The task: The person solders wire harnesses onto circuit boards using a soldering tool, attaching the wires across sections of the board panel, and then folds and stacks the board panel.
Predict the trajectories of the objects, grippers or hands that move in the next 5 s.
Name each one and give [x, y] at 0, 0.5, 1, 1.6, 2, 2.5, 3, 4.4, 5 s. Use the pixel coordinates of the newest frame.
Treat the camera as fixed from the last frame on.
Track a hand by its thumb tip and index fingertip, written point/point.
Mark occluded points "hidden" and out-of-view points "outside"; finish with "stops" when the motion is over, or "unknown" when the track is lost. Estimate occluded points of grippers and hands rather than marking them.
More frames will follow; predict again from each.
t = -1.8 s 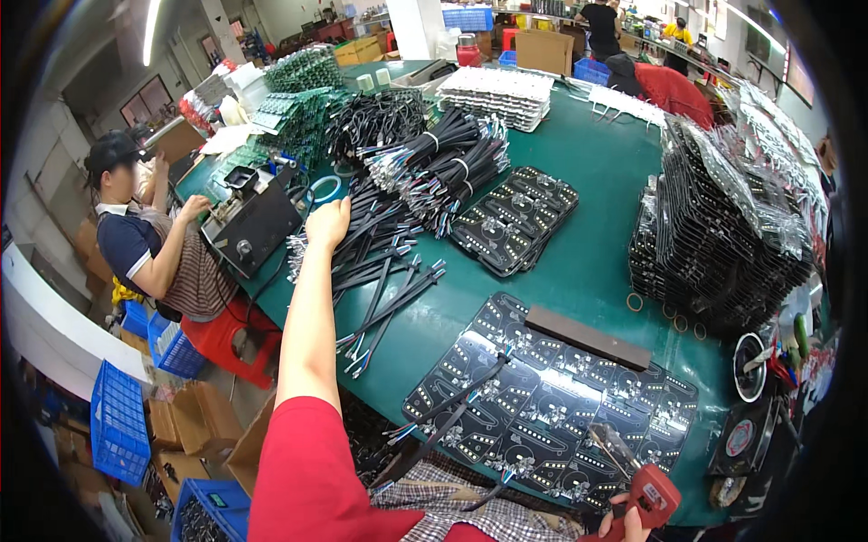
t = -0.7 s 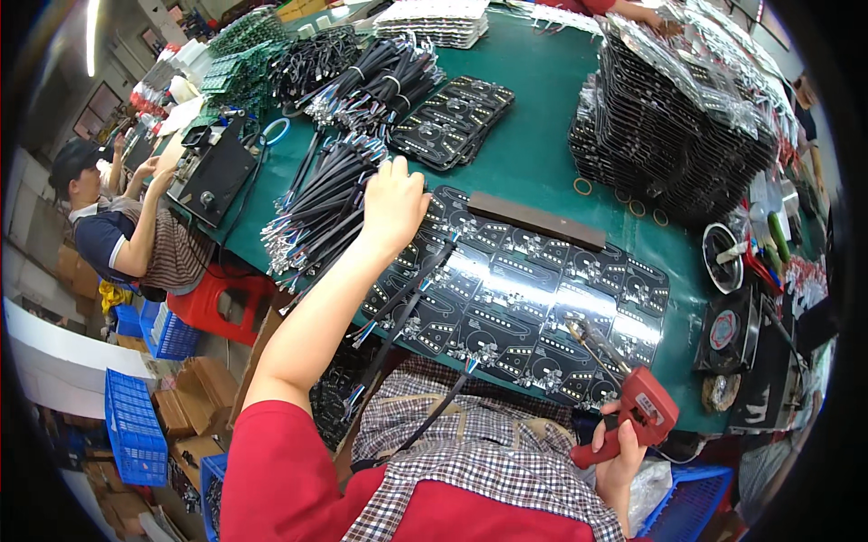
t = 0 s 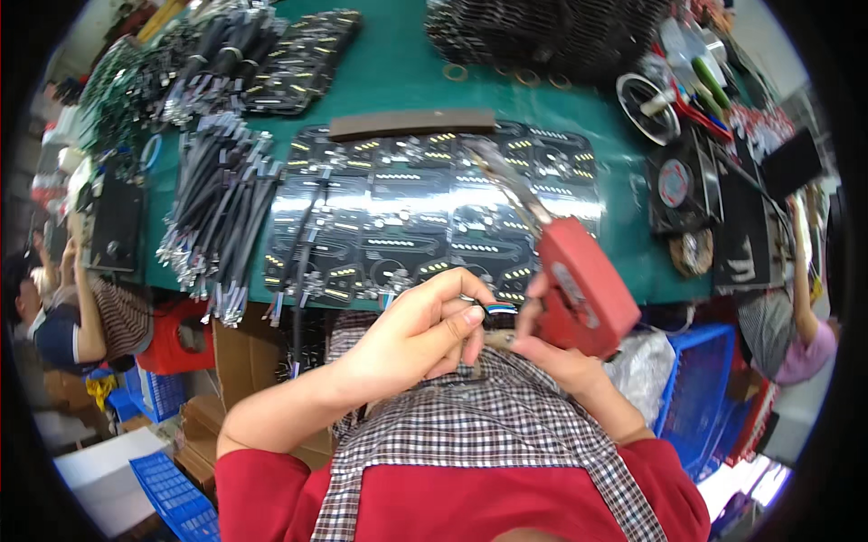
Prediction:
red soldering gun: [583, 282] [524, 300] [561, 290] [566, 279] [603, 274] [567, 268] [553, 269] stops
black wire harness: [468, 312] [475, 359] [471, 351] [439, 318] [351, 297] [363, 290] stops
left hand: [481, 310]/[491, 306] [490, 367]/[497, 363] [488, 347]/[494, 347] [457, 325]/[459, 303] [382, 270]/[380, 233] [395, 271]/[400, 237] stops
right hand: [508, 346]/[531, 267] [499, 347]/[505, 252] [499, 323]/[512, 286] [503, 328]/[511, 280] [568, 316]/[573, 257] [530, 305]/[531, 266] [517, 308]/[521, 275] stops

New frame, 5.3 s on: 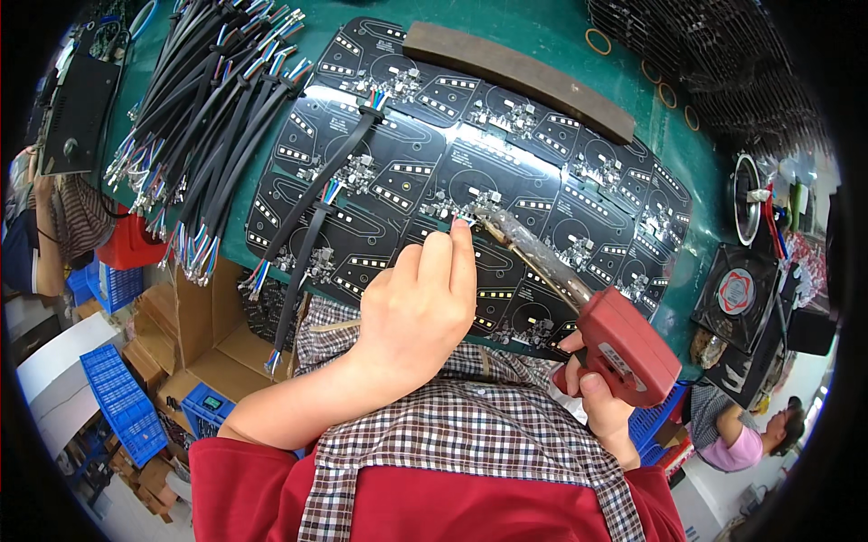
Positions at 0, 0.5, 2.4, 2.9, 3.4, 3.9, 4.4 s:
red soldering gun: [627, 346] [624, 345] [791, 290] [706, 147] [698, 213] [683, 233] [682, 241]
black wire harness: [400, 305] [403, 305] [383, 337] [372, 359] stops
black wire harness: hidden hidden hidden [221, 150] [367, 244] [380, 249] [385, 254]
left hand: [440, 270]/[456, 224] [446, 267]/[458, 227] [438, 237]/[440, 204] [279, 83]/[270, 71] [461, 198]/[487, 145] [457, 208]/[473, 149] [467, 198]/[474, 157]
right hand: [583, 378]/[588, 310] [580, 376]/[581, 316] [759, 321]/[776, 257] [694, 184]/[675, 129] [676, 255]/[654, 199] [651, 286]/[635, 229] [643, 294]/[635, 237]

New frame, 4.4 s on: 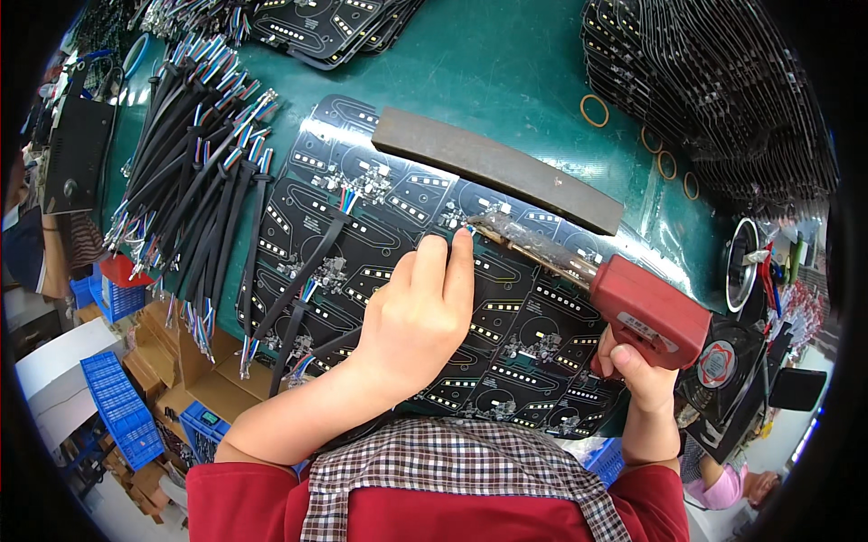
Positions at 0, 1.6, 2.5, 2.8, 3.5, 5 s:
red soldering gun: [648, 312] [645, 334] [648, 338] [648, 336] [698, 393] [680, 390]
black circuit board panel: [448, 278] [448, 278] [448, 278] [448, 278] [470, 294] [493, 303]
black wire harness: [380, 316] [400, 329] [403, 331] [400, 331] [368, 308] [368, 308]
left hand: [453, 270]/[459, 237] [467, 272]/[473, 237] [468, 274]/[479, 244] [468, 275]/[478, 242] [456, 425]/[495, 358] [393, 372]/[424, 334]
right hand: [605, 360]/[606, 303] [595, 374]/[614, 297] [601, 375]/[617, 301] [599, 376]/[611, 304] [664, 417]/[686, 357] [659, 403]/[670, 364]

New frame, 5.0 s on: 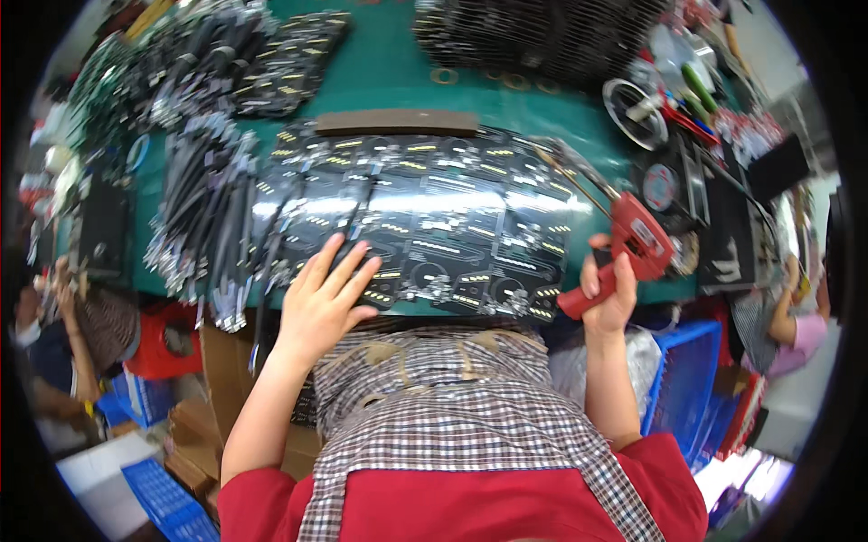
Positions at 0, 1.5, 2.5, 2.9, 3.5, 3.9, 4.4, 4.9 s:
red soldering gun: [639, 237] [589, 340] [567, 336] [569, 336] [569, 338] [566, 322] [566, 335] [568, 338]
left hand: [369, 315]/[375, 261] [396, 329]/[399, 303] [398, 334]/[401, 293] [400, 336]/[403, 292] [400, 333]/[401, 293] [399, 333]/[400, 292] [401, 334]/[403, 293] [404, 332]/[407, 296]
right hand: [623, 257]/[615, 224] [558, 381]/[553, 323] [522, 376]/[530, 322] [533, 374]/[536, 319] [533, 376]/[533, 336] [538, 360]/[527, 321] [531, 374]/[533, 322] [533, 378]/[533, 323]

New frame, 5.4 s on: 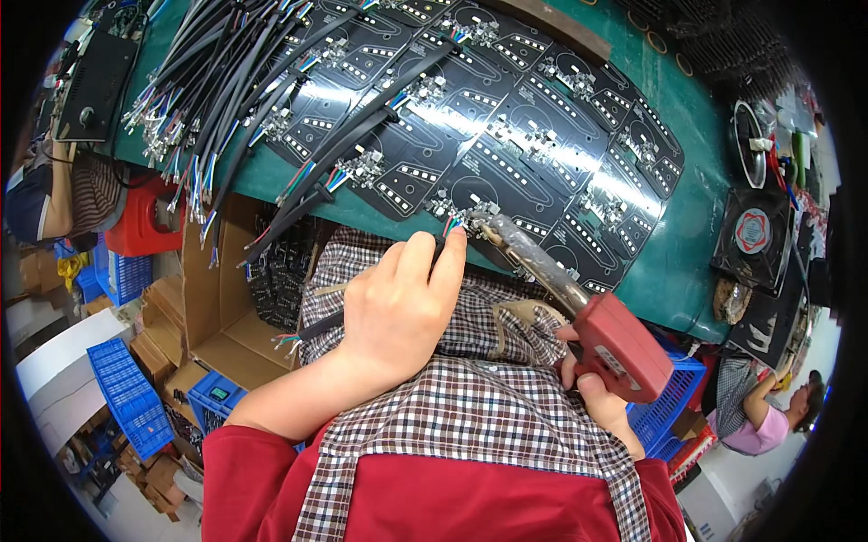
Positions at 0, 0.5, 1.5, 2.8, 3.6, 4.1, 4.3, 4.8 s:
red soldering gun: [621, 347] [627, 351] [625, 358] [682, 324] [720, 309] [711, 280] [695, 279] [678, 297]
black wire harness: [380, 298] [393, 302] [402, 309] [385, 300] [385, 300] hidden hidden hidden
black wire harness: hidden hidden hidden hidden [188, 84] [394, 213] [406, 232] [407, 236]
left hand: [436, 275]/[451, 231] [449, 264]/[462, 242] [461, 265]/[468, 239] [390, 167]/[381, 147] [204, 32]/[210, 25] [450, 205]/[485, 148] [460, 223]/[488, 168] [465, 217]/[484, 173]
right hand: [564, 385]/[585, 310] [573, 387]/[592, 311] [564, 386]/[586, 325] [655, 353]/[653, 297] [698, 333]/[695, 279] [676, 319]/[666, 249] [655, 320]/[648, 250] [631, 349]/[635, 263]

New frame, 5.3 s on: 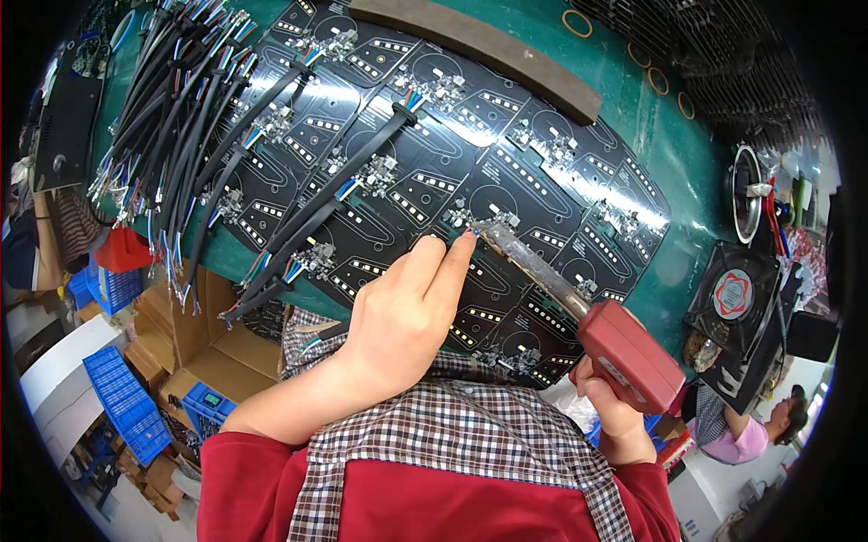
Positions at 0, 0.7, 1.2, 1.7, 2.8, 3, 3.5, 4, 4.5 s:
red soldering gun: [629, 356] [627, 360] [627, 364] [633, 361] [619, 371] [632, 372] [622, 368] [678, 366] [702, 326]
black wire harness: [388, 301] [394, 314] [392, 309] [390, 306] [391, 311] [391, 310] [395, 307] [397, 311] [398, 327]
left hand: [444, 276]/[463, 238] [438, 289]/[467, 235] [446, 291]/[470, 241] [444, 288]/[465, 237] [446, 288]/[474, 239] [443, 288]/[474, 239] [447, 291]/[481, 244] [450, 293]/[475, 242] [221, 90]/[216, 74]
right hand: [569, 389]/[595, 315] [561, 388]/[597, 321] [565, 392]/[598, 323] [579, 394]/[600, 317] [555, 392]/[603, 327] [571, 401]/[601, 328] [559, 396]/[590, 335] [629, 405]/[650, 318] [661, 357]/[676, 288]

